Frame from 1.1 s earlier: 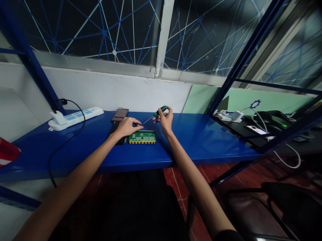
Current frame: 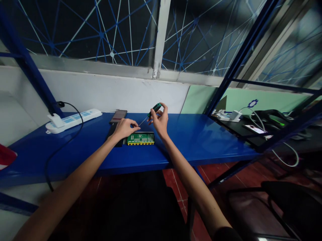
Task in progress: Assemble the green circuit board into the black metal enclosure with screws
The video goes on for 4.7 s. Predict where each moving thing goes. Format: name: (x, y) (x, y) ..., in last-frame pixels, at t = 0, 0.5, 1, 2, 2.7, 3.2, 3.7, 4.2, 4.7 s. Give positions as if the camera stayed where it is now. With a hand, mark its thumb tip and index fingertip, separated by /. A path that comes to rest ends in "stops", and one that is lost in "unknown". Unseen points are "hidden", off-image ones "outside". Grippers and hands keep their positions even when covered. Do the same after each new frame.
green and black screwdriver: (154, 110) (142, 102) (137, 108) (133, 110) (133, 111) stops
left hand: (141, 127)/(139, 128) (137, 125)/(138, 126) (133, 129)/(136, 128) (132, 131)/(133, 130) (131, 130)/(132, 130) (131, 130)/(131, 130) (133, 131)/(133, 130) (131, 130)/(132, 131) (133, 130)/(133, 131)
right hand: (152, 110)/(160, 102) (139, 103)/(146, 94) (134, 111)/(138, 99) (131, 113)/(134, 102) (130, 115)/(135, 102) (131, 114)/(138, 100) (133, 113)/(139, 98) stops

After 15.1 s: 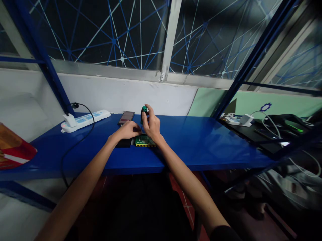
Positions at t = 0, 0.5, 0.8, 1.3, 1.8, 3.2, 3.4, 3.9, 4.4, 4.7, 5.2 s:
green and black screwdriver: (144, 113) (144, 113) (144, 113) (144, 113) (143, 113) (142, 113) (148, 110) (169, 124) (168, 125) (168, 128) (168, 128)
black metal enclosure cover: (124, 143) (124, 143) (124, 143) (124, 143) (124, 143) (124, 143) (124, 143) (124, 137) (123, 136) (123, 124) (140, 118)
right hand: (144, 114)/(145, 104) (144, 114)/(145, 104) (144, 114)/(145, 104) (144, 114)/(145, 104) (140, 115)/(142, 105) (139, 117)/(141, 105) (146, 113)/(150, 101) (166, 125)/(168, 122) (161, 126)/(167, 124) (164, 119)/(169, 118) (141, 133)/(144, 123)

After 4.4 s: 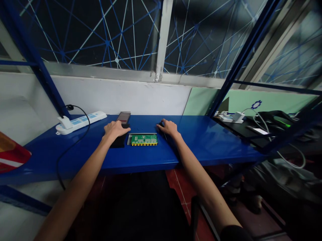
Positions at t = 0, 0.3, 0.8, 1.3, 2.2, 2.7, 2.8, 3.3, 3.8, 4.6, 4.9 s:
green circuit board on black base tray: (143, 139) (143, 139) (143, 139) (143, 139) (143, 139) (141, 137) (141, 134) (146, 129) (148, 133) (144, 128) (143, 125)
black metal enclosure cover: (119, 137) (119, 124) (135, 118) (136, 119) (131, 116) (123, 111) (122, 112) (128, 116) (137, 123) (138, 127) (137, 125)
left hand: (131, 128)/(123, 126) (125, 114)/(120, 114) (135, 115)/(131, 105) (119, 104)/(132, 109) (125, 117)/(127, 117) (121, 117)/(121, 113) (121, 117)/(119, 114) (126, 119)/(123, 117) (136, 125)/(136, 121) (142, 128)/(140, 123) (141, 125)/(140, 121)
right hand: (157, 125)/(162, 123) (160, 118)/(164, 118) (137, 132)/(140, 123) (144, 131)/(147, 116) (151, 127)/(152, 121) (146, 144)/(143, 128) (145, 140)/(144, 126) (147, 124)/(149, 127) (151, 119)/(155, 126) (154, 117)/(156, 123) (147, 122)/(151, 128)

